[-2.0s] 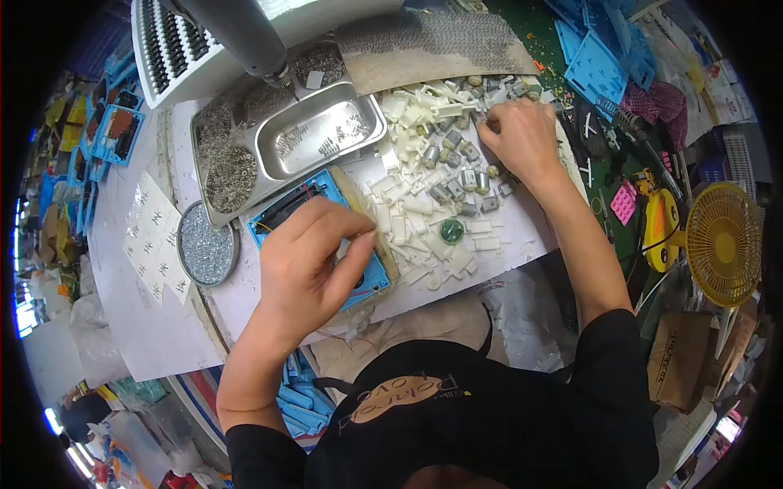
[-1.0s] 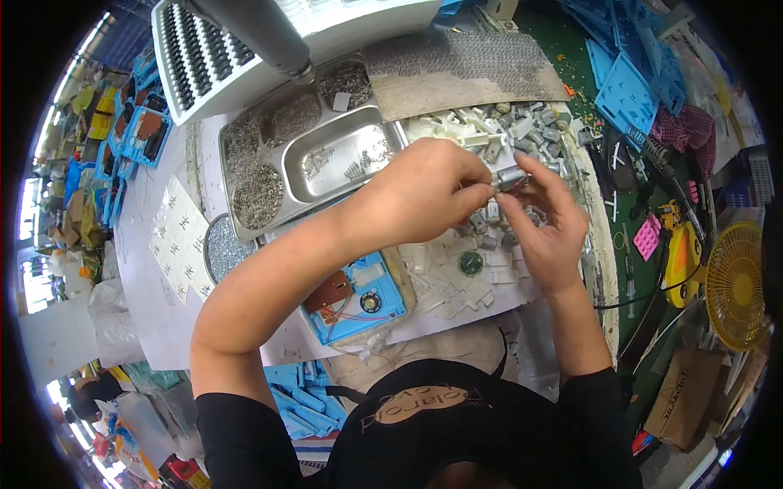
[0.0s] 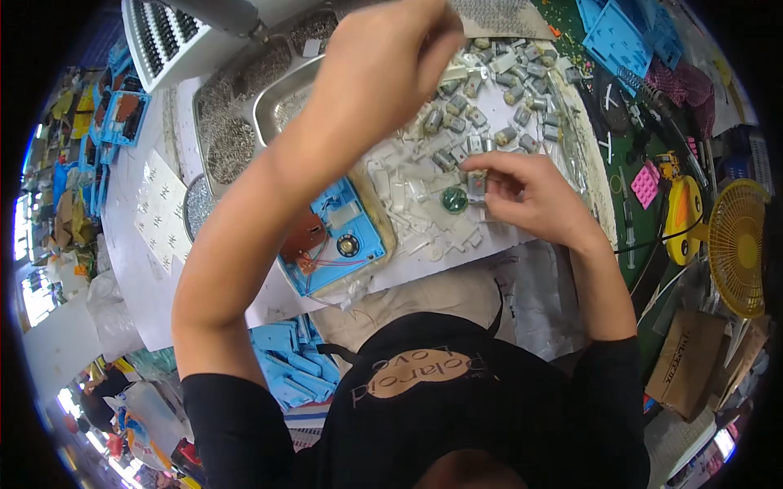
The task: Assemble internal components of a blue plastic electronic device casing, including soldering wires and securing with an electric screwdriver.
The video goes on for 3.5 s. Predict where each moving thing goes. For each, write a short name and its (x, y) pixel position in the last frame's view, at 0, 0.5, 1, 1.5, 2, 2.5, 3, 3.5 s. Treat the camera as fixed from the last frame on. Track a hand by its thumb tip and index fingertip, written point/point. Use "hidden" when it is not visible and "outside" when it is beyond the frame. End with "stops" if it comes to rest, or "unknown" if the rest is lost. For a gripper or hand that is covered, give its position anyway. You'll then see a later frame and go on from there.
small silver DC motor: (476, 183) (459, 198) (399, 240) (389, 250) (373, 266) (379, 249) (412, 165) (348, 176)
left hand: (460, 43)/(449, 25) (373, 272)/(374, 263) (390, 266)/(374, 249) (383, 272)/(366, 257) (369, 274)/(357, 263) (325, 255)/(297, 237) (318, 180)/(314, 166) (290, 216)/(283, 212)
right hand: (496, 194)/(468, 166) (485, 200)/(454, 183) (415, 259)/(382, 223) (410, 257)/(373, 227) (398, 274)/(367, 264) (404, 252)/(375, 244) (421, 176)/(406, 149) (362, 179)/(347, 163)

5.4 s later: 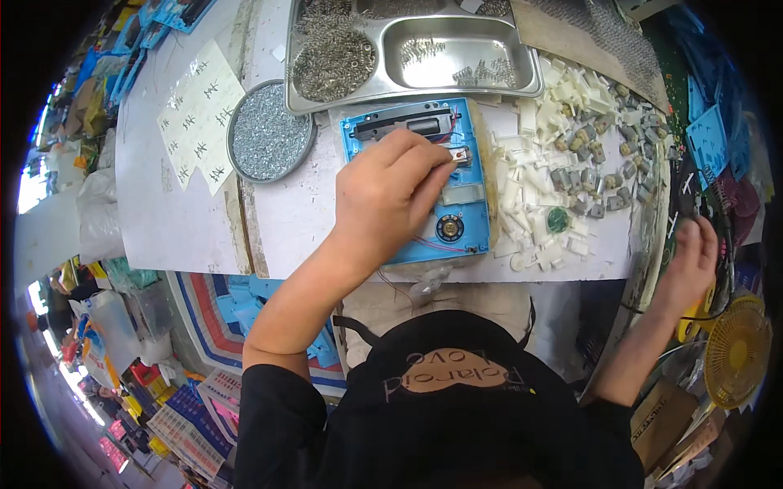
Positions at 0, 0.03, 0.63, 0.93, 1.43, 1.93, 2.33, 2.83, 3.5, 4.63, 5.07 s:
black soldering iron: (686, 205) (686, 205) (720, 294) (626, 253) (564, 232) (561, 232) (556, 228) (560, 230) (576, 226) (570, 229) (561, 221)
right hand: (689, 224)/(690, 213) (701, 235)/(699, 224) (728, 302)/(729, 288) (622, 257)/(634, 232) (535, 230)/(547, 204) (534, 230)/(547, 205) (529, 228)/(542, 203) (535, 228)/(548, 203) (551, 230)/(567, 201) (544, 227)/(560, 202) (536, 219)/(550, 192)

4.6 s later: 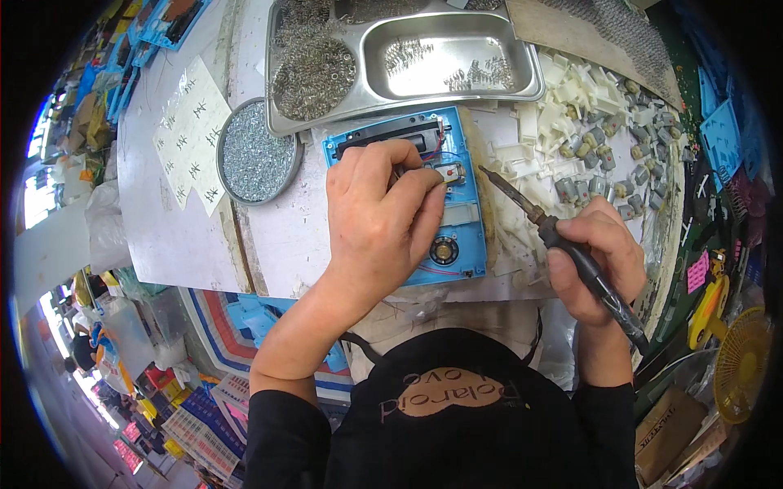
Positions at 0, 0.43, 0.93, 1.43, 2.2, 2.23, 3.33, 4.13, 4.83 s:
black soldering iron: (573, 254) (563, 245) (552, 244) (552, 245) (553, 251) (555, 249) (578, 241) (587, 229) (478, 143)
left hand: (428, 191)/(432, 179) (435, 180)/(436, 172) (438, 179)/(436, 174) (434, 181)/(435, 173) (436, 182)/(436, 174) (435, 182)/(436, 174) (429, 197)/(429, 189) (393, 184)/(398, 170) (421, 167)/(423, 158)
right hand: (544, 251)/(562, 224) (536, 242)/(552, 212) (521, 237)/(536, 211) (522, 236)/(536, 212) (522, 241)/(540, 214) (523, 242)/(544, 213) (549, 239)/(585, 201) (560, 232)/(593, 192) (438, 178)/(446, 95)

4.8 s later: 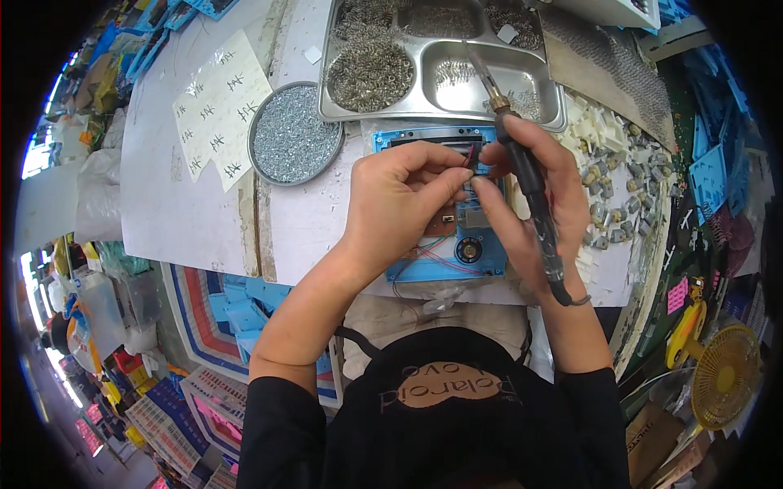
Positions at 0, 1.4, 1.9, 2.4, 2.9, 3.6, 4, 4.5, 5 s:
black soldering iron: (521, 159) (562, 192) (503, 154) (505, 152) (505, 159) (499, 172) (552, 235) (529, 240) (527, 239)
left hand: (461, 173)/(462, 166) (445, 182)/(432, 181) (439, 181)/(425, 175) (448, 182)/(435, 176) (445, 181)/(447, 173) (443, 185)/(435, 179) (440, 181)/(431, 181) unknown
right hand: (479, 184)/(506, 116) (524, 207)/(553, 160) (463, 166)/(474, 108) (479, 167)/(475, 111) (474, 176)/(476, 124) (471, 186)/(475, 135) (526, 241)/(546, 204) (506, 239)/(514, 214) (504, 237)/(510, 214)

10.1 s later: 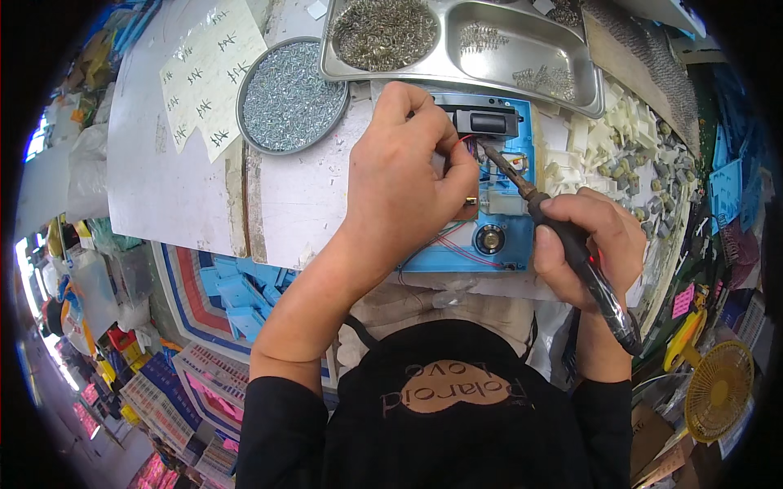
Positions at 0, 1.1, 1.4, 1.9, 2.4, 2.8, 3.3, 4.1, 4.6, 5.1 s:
black soldering iron: (563, 231) (638, 266) (618, 224) (547, 181) (535, 195) (609, 291) (589, 282) (597, 282) (594, 281) (589, 278)
left hand: (454, 153)/(446, 147) (489, 200)/(508, 189) (494, 200)/(492, 188) (489, 200)/(485, 188) (485, 197)/(485, 188) (464, 226)/(473, 217) (465, 223)/(475, 213) (464, 224)/(474, 213) (467, 225)/(476, 216) (477, 224)/(477, 216)
right hand: (540, 227)/(550, 201) (620, 263)/(644, 240) (574, 231)/(605, 191) (520, 192)/(539, 144) (522, 215)/(534, 168) (597, 295)/(608, 265) (569, 283)/(575, 260) (578, 286)/(584, 260) (576, 286)/(581, 262) (572, 282)/(576, 258)

